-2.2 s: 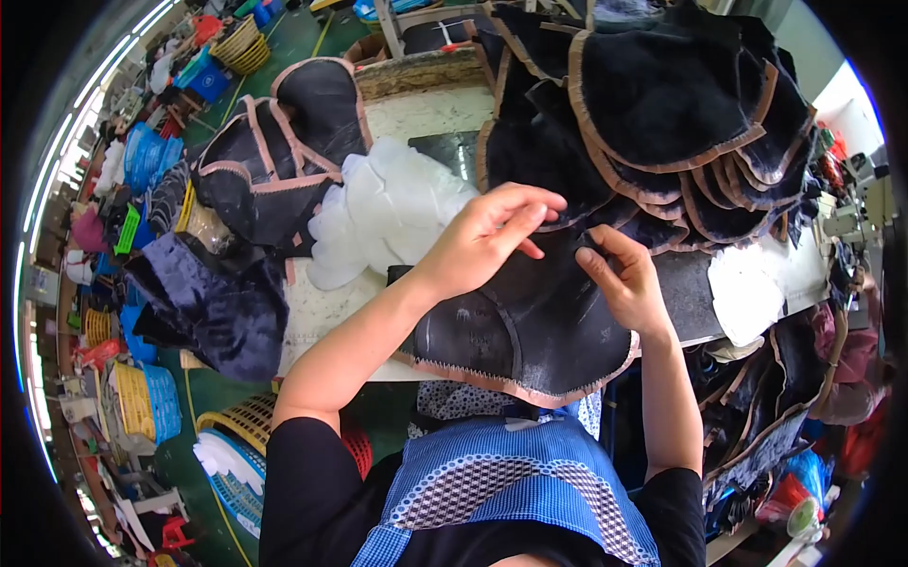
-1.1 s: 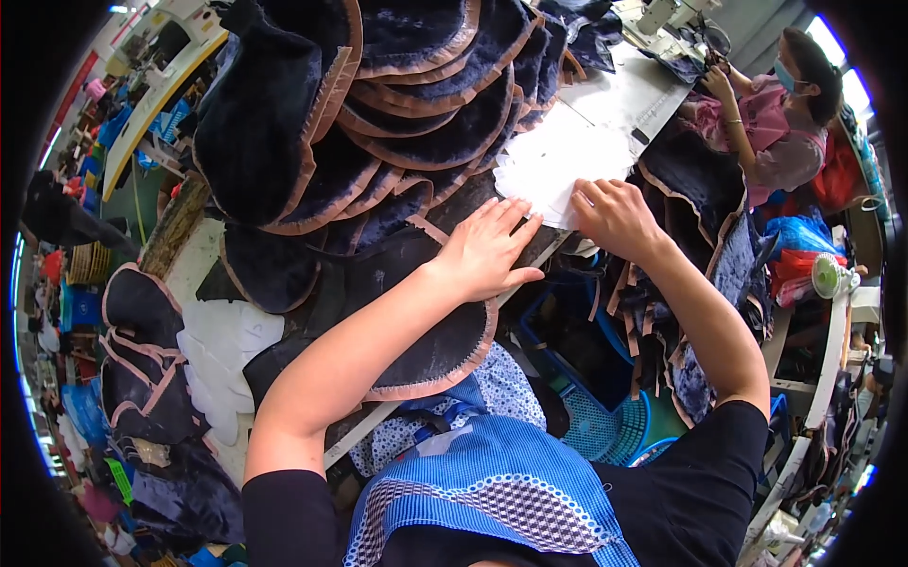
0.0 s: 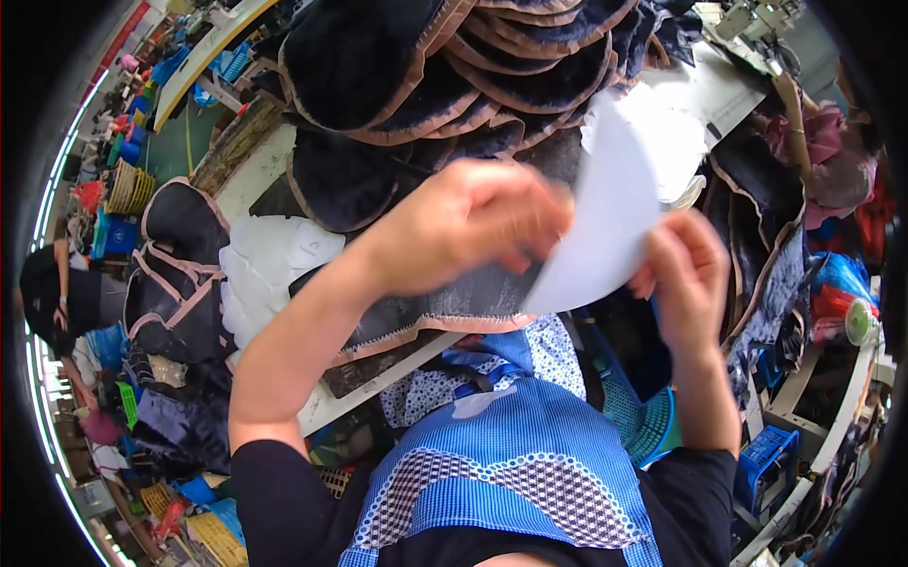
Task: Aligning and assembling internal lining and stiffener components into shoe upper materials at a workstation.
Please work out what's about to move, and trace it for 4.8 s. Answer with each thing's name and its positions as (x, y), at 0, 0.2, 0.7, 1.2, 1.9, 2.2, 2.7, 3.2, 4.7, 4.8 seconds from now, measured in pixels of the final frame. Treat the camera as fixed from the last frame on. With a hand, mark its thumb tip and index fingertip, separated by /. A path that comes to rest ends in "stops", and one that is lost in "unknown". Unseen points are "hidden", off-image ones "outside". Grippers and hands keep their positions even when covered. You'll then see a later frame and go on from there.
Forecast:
white half-moon toe stiffener: (603, 213) (522, 258) (522, 262) (524, 228) (450, 274) stops
white notched heel stiffener: (263, 291) (263, 291) (263, 291) (263, 291) (263, 291) (257, 295) (264, 296) (268, 301) (358, 334) (359, 333)
left hand: (564, 216)/(571, 226) (493, 271)/(485, 284) (499, 270)/(487, 270) (525, 315)/(522, 281) (303, 314)/(278, 309) (306, 319)/(288, 309) (307, 315)/(293, 305) (308, 316)/(295, 306) (347, 325)/(345, 340) (352, 327)/(346, 342)
right hand: (654, 230)/(643, 236) (562, 268)/(558, 276) (549, 272)/(551, 285) (570, 248)/(587, 269) (276, 290)/(266, 287) (287, 276)/(282, 270) (273, 269)/(261, 270) (274, 273)/(268, 274) (406, 289)/(430, 299) (407, 291)/(431, 298)

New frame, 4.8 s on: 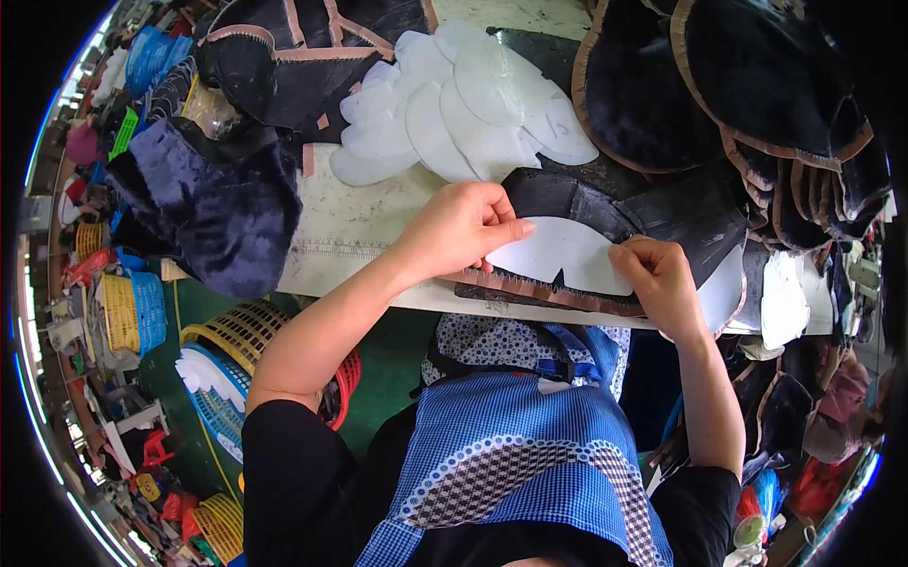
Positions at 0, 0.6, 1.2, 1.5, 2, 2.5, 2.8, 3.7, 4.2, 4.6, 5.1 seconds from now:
black leather shoe upper with tan edging: (641, 224) (641, 224) (632, 233) (599, 209) (611, 222) (617, 224) (649, 230) (675, 249) (690, 261) stops
dark navy fur lining: (213, 206) (213, 206) (213, 206) (213, 206) (213, 206) (228, 175) (199, 167) (509, 300) (602, 332) (603, 342) (607, 329)
left hand: (531, 233)/(502, 238) (548, 270)/(571, 225) (549, 277)/(551, 268) (570, 228)/(579, 204) (388, 198)/(366, 160) (200, 171)/(187, 188) (210, 185)/(206, 148) (235, 143)/(188, 128) (551, 289)/(549, 231) (540, 252)/(515, 254) (589, 328)/(578, 313)
right hand: (613, 251)/(617, 272) (595, 265)/(593, 226) (602, 287)/(589, 256) (625, 236)/(603, 206) (633, 299)/(630, 258) (601, 296)/(590, 280) (535, 282)/(518, 249) (603, 323)/(630, 311) (712, 355)/(732, 340) (738, 388)/(756, 392) (720, 352)/(741, 310)

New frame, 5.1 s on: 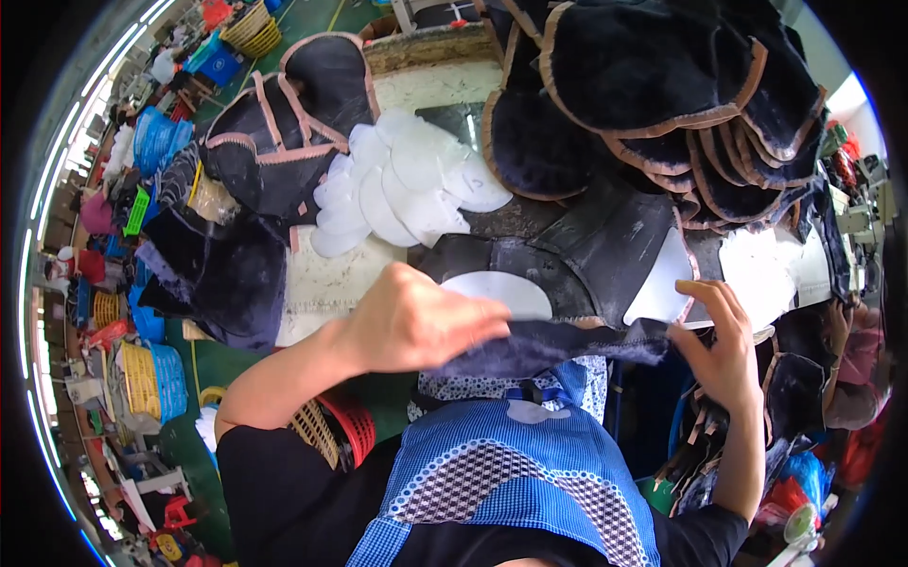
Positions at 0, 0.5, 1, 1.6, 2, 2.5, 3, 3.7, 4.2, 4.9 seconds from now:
black leather shoe upper with tan edging: (575, 269) (575, 269) (575, 269) (575, 269) (561, 187) (541, 228) (546, 251) (587, 185) (649, 228) (422, 368)
dark navy fur lining: (546, 344) (533, 303) (532, 319) (519, 318) (515, 324) (531, 337) (555, 330) (610, 124) (660, 137) (574, 298)
left hand: (500, 337)/(487, 325) (447, 237)/(404, 267) (460, 275)/(440, 284) (462, 267)/(445, 273) (458, 279)/(444, 292) (470, 285)/(474, 260) (460, 299)/(487, 286) (473, 189)/(508, 189) (586, 192)/(568, 168) (463, 284)/(472, 268)
right hand: (668, 343)/(680, 297) (556, 243)/(579, 235) (545, 261)/(556, 259) (504, 255)/(509, 236) (501, 270)/(499, 254) (550, 280)/(552, 250) (563, 266)/(573, 259) (579, 249)/(586, 219) (692, 212)/(672, 196) (481, 418)/(495, 356)

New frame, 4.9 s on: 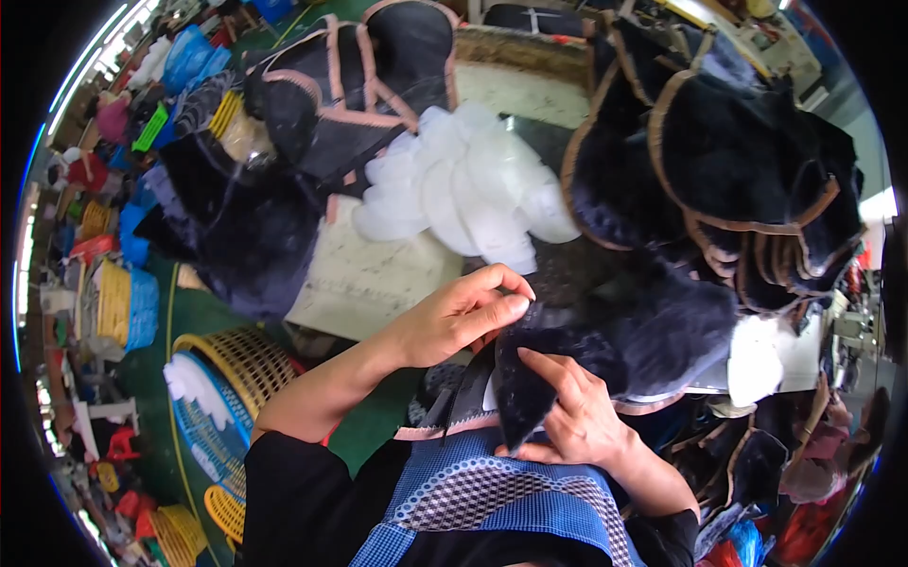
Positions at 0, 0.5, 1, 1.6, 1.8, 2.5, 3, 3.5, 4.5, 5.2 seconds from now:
black leather shoe upper with tan edging: (475, 397) (575, 325) (564, 330) (560, 329) (562, 331) (534, 419) (491, 404) (657, 229) (682, 258) (455, 415)
dark navy fur lining: (610, 347) (615, 354) (615, 355) (610, 359) (611, 362) (543, 390) (546, 362) (566, 348) (624, 302) (560, 327)
left hand: (523, 316)/(529, 299) (490, 384)/(501, 361) (500, 379)/(500, 336) (502, 356)/(492, 355) (495, 361)/(489, 351) (481, 348)/(489, 335) (475, 303)/(475, 301) (595, 228)/(583, 233) (699, 220)/(683, 219) (512, 315)/(515, 296)
right hand: (506, 445)/(533, 389) (517, 352)/(535, 370) (512, 374)/(520, 375) (514, 375)/(527, 372) (511, 373)/(523, 370) (510, 348)/(513, 335) (524, 384)/(533, 343) (701, 285)/(694, 289) (664, 325)/(692, 277) (481, 406)/(487, 375)

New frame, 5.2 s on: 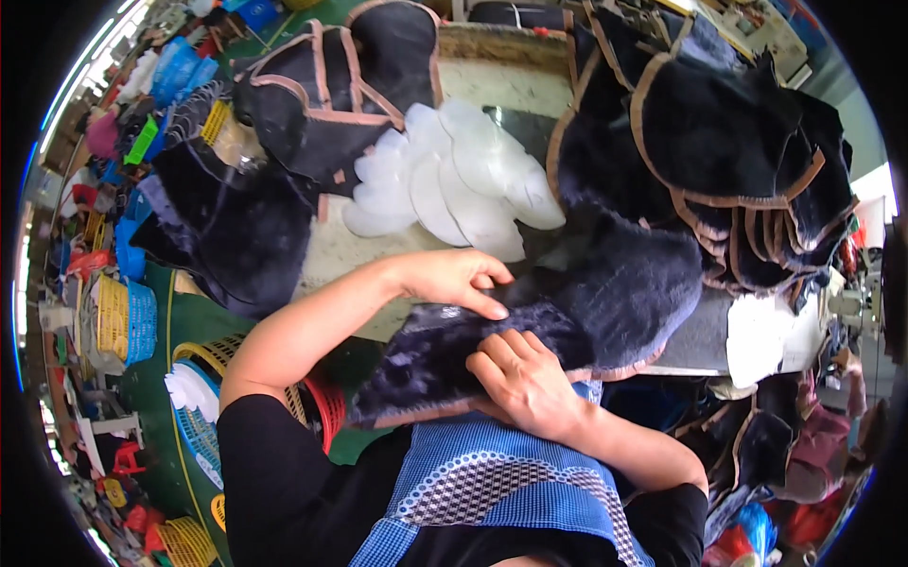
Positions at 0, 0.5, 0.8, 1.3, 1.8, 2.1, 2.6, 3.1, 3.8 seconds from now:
black leather shoe upper with tan edging: (454, 411) (519, 391) (514, 395) (532, 400) (539, 401) (541, 402) (601, 258) (637, 260) (537, 339)
dark navy fur lining: (553, 319) (537, 342) (520, 346) (536, 349) (560, 344) (570, 342) (560, 338) (582, 340) (567, 289)
left hand: (506, 310)/(508, 291) (509, 316)/(506, 300) (500, 312)/(490, 300) (481, 330)/(516, 304) (518, 325)/(538, 289) (526, 317)/(547, 273) (591, 291)/(600, 270) (622, 284)/(624, 276) (582, 218)/(586, 198)
right hand: (479, 401)/(483, 369) (560, 294)/(558, 272) (553, 294)/(558, 280) (548, 281)/(559, 269) (576, 269)/(588, 257) (574, 257)/(583, 247) (610, 275)/(625, 267) (638, 281)/(657, 275) (676, 235)/(685, 204)

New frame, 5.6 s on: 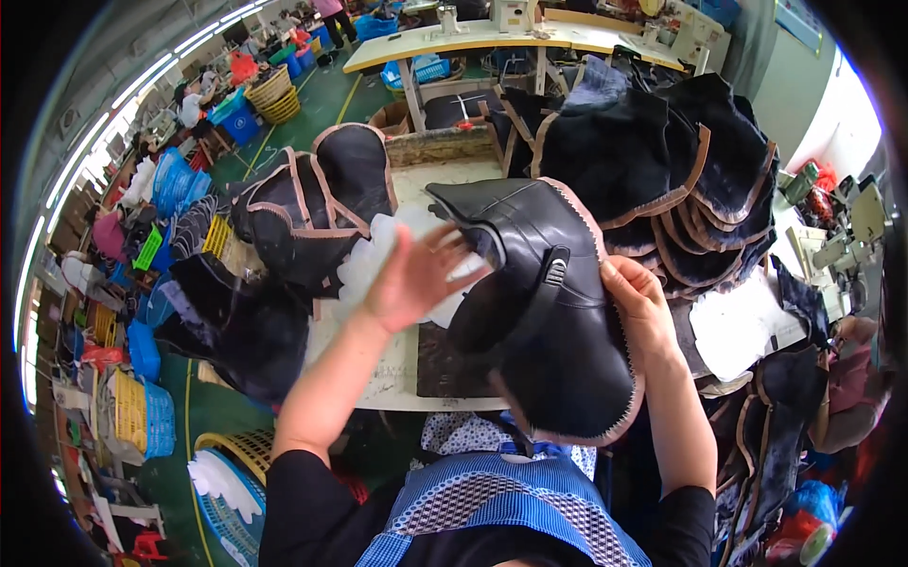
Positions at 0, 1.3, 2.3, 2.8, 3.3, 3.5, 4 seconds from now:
black leather shoe upper with tan edging: (546, 305) (456, 396) (493, 415) (513, 428) (520, 422) stops
dark navy fur lining: (475, 244) (459, 348) (477, 368) (480, 357) (478, 365) (467, 364) (467, 364)
left hand: (385, 219)/(461, 226) (483, 286)/(474, 279) (477, 314)/(467, 305) (482, 417)/(513, 379) (473, 426)/(497, 415) (462, 433)/(496, 420) (463, 414)/(480, 387)
right hand: (602, 267)/(585, 272) (557, 357)/(580, 329) (543, 340)/(560, 327) (554, 326)/(569, 340) (554, 333)/(570, 327) (528, 366)/(533, 327) (502, 336)/(517, 277)

